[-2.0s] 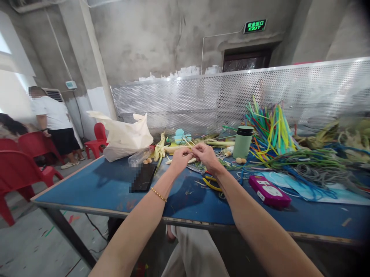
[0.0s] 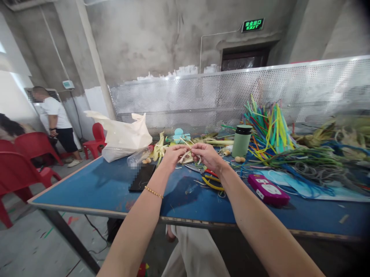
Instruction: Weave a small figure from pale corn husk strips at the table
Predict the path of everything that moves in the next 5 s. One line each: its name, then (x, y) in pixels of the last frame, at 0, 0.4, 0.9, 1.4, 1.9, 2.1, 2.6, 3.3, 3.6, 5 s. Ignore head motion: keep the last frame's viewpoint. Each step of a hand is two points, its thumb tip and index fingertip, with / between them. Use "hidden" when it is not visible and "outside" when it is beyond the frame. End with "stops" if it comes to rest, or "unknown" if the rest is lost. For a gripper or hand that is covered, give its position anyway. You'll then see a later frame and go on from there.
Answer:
left hand: (189, 150)/(189, 149) (195, 153)/(193, 153) (193, 151)/(191, 154) (193, 152)/(189, 158) (189, 154)/(187, 159) (189, 155)/(187, 160) (195, 158)/(192, 162) (195, 161)/(192, 164) (197, 157)/(194, 161) (192, 152)/(187, 156)

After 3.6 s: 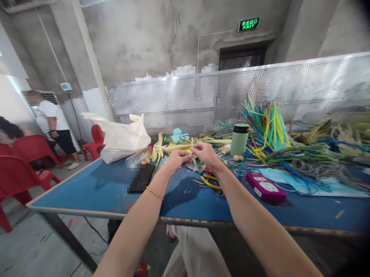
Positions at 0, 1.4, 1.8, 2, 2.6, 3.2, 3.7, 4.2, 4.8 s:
left hand: (195, 157)/(192, 161) (189, 151)/(185, 156) (189, 150)/(184, 156) (190, 152)/(186, 157) (191, 152)/(186, 157) (189, 151)/(184, 156) (196, 156)/(192, 160) (194, 156)/(192, 158) (186, 155)/(185, 157)

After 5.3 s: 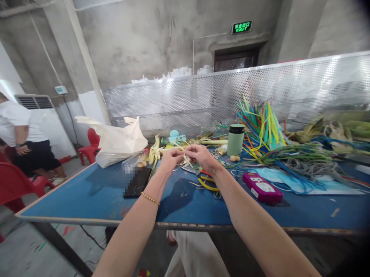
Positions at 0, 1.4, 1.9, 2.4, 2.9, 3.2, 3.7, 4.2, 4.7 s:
left hand: (188, 157)/(185, 156) (186, 155)/(184, 157) (190, 156)/(188, 158) (190, 156)/(188, 156) (186, 157)/(185, 159) (183, 160)/(182, 163) (186, 160)/(184, 163) (187, 154)/(184, 158) (186, 156)/(185, 158)
right hand: (183, 152)/(186, 153) (185, 153)/(186, 154) (187, 149)/(190, 152) (185, 148)/(189, 151) (185, 149)/(187, 151) (182, 159)/(175, 156) (179, 157)/(179, 159) (185, 144)/(186, 152) (184, 154)/(186, 156)

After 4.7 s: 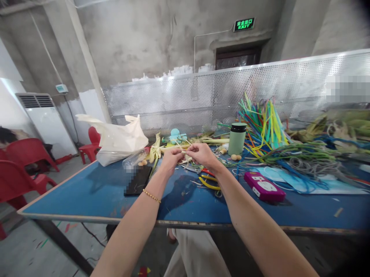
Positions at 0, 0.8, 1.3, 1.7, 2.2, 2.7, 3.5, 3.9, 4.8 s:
right hand: (185, 153)/(187, 155) (185, 154)/(187, 157) (191, 150)/(190, 153) (184, 158)/(179, 161) (182, 155)/(185, 156) stops

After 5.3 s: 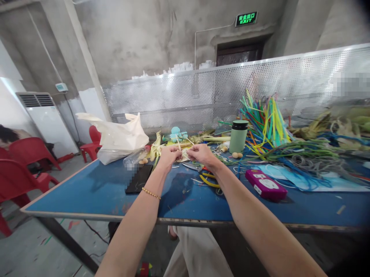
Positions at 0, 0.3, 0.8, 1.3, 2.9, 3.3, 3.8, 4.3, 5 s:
left hand: (184, 153)/(184, 153) (184, 153)/(182, 154) (184, 155)/(182, 156) (185, 158)/(183, 159) (189, 153)/(187, 154) (187, 155)/(185, 155) (192, 155)/(187, 153) (185, 151)/(182, 148) (187, 150)/(183, 147)
right hand: (186, 153)/(189, 156) (186, 153)/(187, 154) (189, 158)/(182, 155) (183, 154)/(181, 155) (184, 151)/(186, 152) (184, 150)/(186, 152) (185, 150)/(186, 151) (187, 148)/(188, 149) (185, 145)/(189, 150)

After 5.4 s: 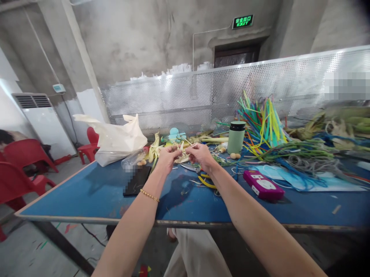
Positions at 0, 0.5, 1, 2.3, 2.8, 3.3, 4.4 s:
left hand: (185, 151)/(179, 151) (184, 152)/(179, 151) (187, 153)/(182, 153) (190, 158)/(185, 156) (188, 159)/(185, 156) (185, 162)/(186, 154) (192, 156)/(185, 153)
right hand: (183, 150)/(189, 150) (185, 146)/(186, 146) (182, 148)/(183, 152) (187, 155)/(185, 157) (188, 156)/(183, 156) (184, 158)/(182, 160) (183, 149)/(189, 154)

